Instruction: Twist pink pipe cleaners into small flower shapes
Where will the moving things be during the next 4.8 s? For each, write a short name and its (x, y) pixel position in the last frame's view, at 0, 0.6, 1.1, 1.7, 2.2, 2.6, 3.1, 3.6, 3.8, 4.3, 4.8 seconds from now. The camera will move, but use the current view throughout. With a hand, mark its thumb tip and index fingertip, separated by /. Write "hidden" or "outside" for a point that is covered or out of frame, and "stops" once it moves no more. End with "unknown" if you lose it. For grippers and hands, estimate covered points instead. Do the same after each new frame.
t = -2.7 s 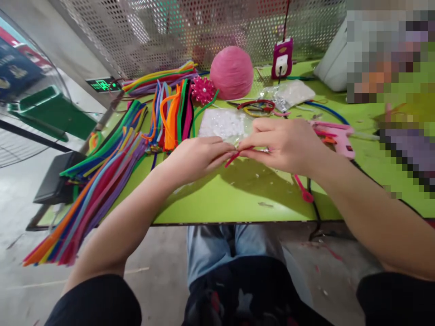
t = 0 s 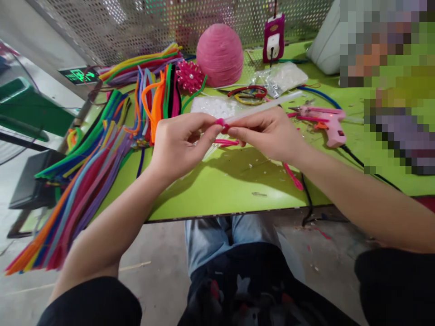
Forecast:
long pink pipe cleaner: (222, 124) (236, 149) (226, 139) (224, 124) (238, 149) (239, 148) (238, 149) (237, 146) (237, 146) (236, 141) (224, 123)
translucent glue stick: (260, 108) (261, 157) (255, 136) (247, 112) (262, 149) (274, 150) (276, 152) (276, 143) (276, 143) (275, 137) (248, 109)
left hand: (220, 126)/(220, 131) (232, 157)/(235, 154) (223, 142)/(217, 144) (219, 126)/(213, 132) (230, 153)/(231, 149) (231, 152)/(235, 152) (231, 152)/(232, 151) (231, 150)/(229, 151) (230, 150)/(231, 152) (230, 145)/(227, 149) (220, 131)/(212, 137)
right hand: (225, 130)/(221, 134) (237, 147)/(236, 147) (234, 138)/(235, 143) (231, 137)/(233, 146) (245, 145)/(241, 149) (245, 148)/(240, 153) (247, 150)/(241, 157) (243, 142)/(239, 155) (242, 141)/(237, 154) (239, 138)/(236, 151) (232, 133)/(235, 145)

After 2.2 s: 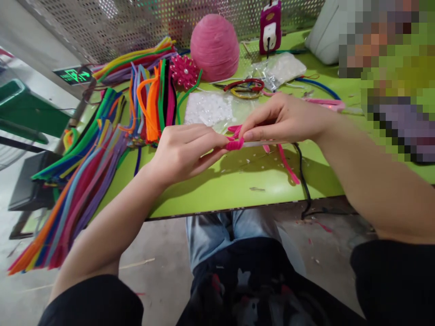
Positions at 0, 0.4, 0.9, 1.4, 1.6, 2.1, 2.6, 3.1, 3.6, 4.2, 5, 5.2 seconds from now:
long pink pipe cleaner: (235, 144) (234, 143) (234, 143) (232, 140) (232, 140) (231, 135) (219, 117) (223, 119) (256, 86) (220, 103) (239, 120) (239, 123)
translucent glue stick: (258, 143) (270, 143) (272, 144) (272, 136) (271, 136) (270, 130) (243, 102) (258, 97) (202, 126) hidden hidden hidden
left hand: (226, 148)/(228, 145) (226, 147)/(230, 147) (226, 147)/(227, 145) (226, 144)/(224, 146) (225, 145)/(227, 147) (224, 139)/(222, 144) (215, 125)/(207, 132) (218, 129)/(216, 135) (197, 133)/(190, 130) (208, 110)/(203, 101) (216, 116)/(214, 110) (221, 120)/(221, 116)
right hand: (241, 140)/(237, 143) (240, 142)/(236, 148) (242, 143)/(237, 152) (237, 136)/(235, 149) (237, 134)/(233, 149) (234, 131)/(232, 146) (228, 127)/(232, 140) (209, 123)/(216, 128) (246, 75)/(251, 88) (238, 118)/(242, 94) unknown

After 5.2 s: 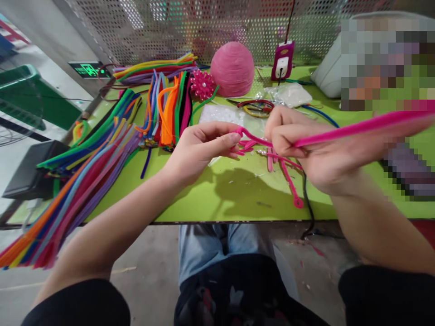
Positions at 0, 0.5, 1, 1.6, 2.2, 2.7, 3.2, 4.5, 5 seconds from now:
long pink pipe cleaner: (262, 142) (261, 132) (248, 150) (237, 110) (223, 127) (233, 127) (227, 125) (229, 126) (242, 133)
left hand: (242, 136)/(241, 132) (242, 135)/(242, 129) (252, 156)/(253, 150) (239, 123)/(230, 124) (222, 113)/(216, 104) (243, 131)/(232, 123) (238, 121)/(221, 119) (233, 127)/(229, 124) (239, 138)/(236, 133)

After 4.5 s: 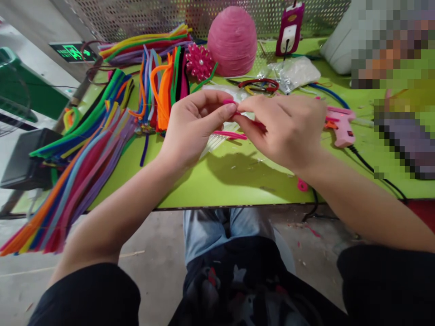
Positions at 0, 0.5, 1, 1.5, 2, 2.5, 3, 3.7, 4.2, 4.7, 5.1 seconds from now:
long pink pipe cleaner: (231, 105) (246, 112) (241, 123) (243, 122) (252, 141) (242, 119) (243, 124) (241, 134) (245, 123) (243, 123) (248, 138)
left hand: (235, 107)/(231, 103) (242, 118)/(239, 112) (248, 112)/(240, 134) (246, 120)/(241, 128) (237, 134)/(243, 130) (242, 93)/(232, 133) (245, 123)/(242, 130) (241, 112)/(234, 143) (247, 130)/(244, 125) (247, 126)/(241, 129) (244, 146)/(245, 139)
right hand: (231, 114)/(238, 121) (244, 114)/(243, 124) (249, 130)/(240, 122) (250, 122)/(240, 121) (239, 123)/(248, 134) (251, 122)/(249, 136) (237, 130)/(246, 141) (253, 133)/(248, 135) (249, 117)/(252, 128) (251, 123)/(246, 134) (252, 136)/(265, 148)

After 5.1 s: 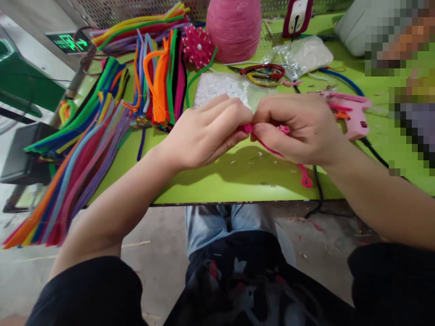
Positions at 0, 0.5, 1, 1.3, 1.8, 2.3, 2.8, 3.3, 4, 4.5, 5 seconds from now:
long pink pipe cleaner: (248, 129) (246, 126) (247, 126) (243, 124) (251, 108) (250, 120) (246, 91) (239, 98) (251, 107) (245, 107) (251, 128)
left hand: (244, 138)/(245, 131) (249, 111)/(239, 117) (262, 115)/(239, 124) (255, 107)/(237, 118) (262, 110)/(244, 103) (245, 121)/(244, 122) (275, 74)/(252, 95) (242, 97)/(238, 107) (258, 124)/(247, 120) (266, 117)/(245, 122) (243, 128)/(244, 132)
right hand: (252, 127)/(267, 141) (237, 128)/(250, 128) (249, 116)/(254, 122) (252, 110)/(257, 119) (262, 109)/(261, 120) (244, 110)/(249, 117) (256, 100)/(247, 92) (256, 106)/(242, 110) (253, 116)/(250, 131) (251, 109)/(257, 128) (235, 117)/(255, 129)

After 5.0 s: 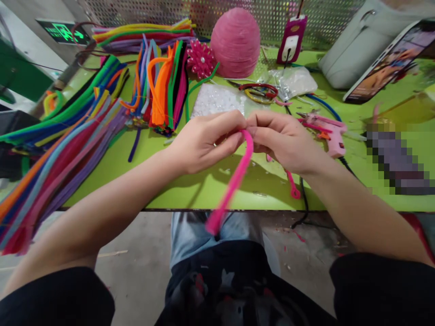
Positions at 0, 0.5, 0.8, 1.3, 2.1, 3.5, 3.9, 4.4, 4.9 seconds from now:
long pink pipe cleaner: (248, 140) (240, 127) (243, 119) (249, 119) (238, 116) (248, 121) (244, 114) (249, 126) (247, 116)
left hand: (240, 139)/(242, 143) (243, 122)/(227, 147) (256, 123)/(229, 144) (249, 132)/(235, 137) (241, 123)/(232, 137) (243, 132)/(232, 136) (244, 109)/(234, 125) (257, 121)/(232, 137) (247, 118)/(240, 122)
right hand: (236, 129)/(251, 141) (242, 136)/(248, 145) (250, 135)/(247, 146) (239, 128)/(253, 139) (248, 125)/(241, 136) (239, 133)/(255, 140) (237, 111)/(256, 133) (250, 130)/(249, 115) (253, 116)/(248, 117)

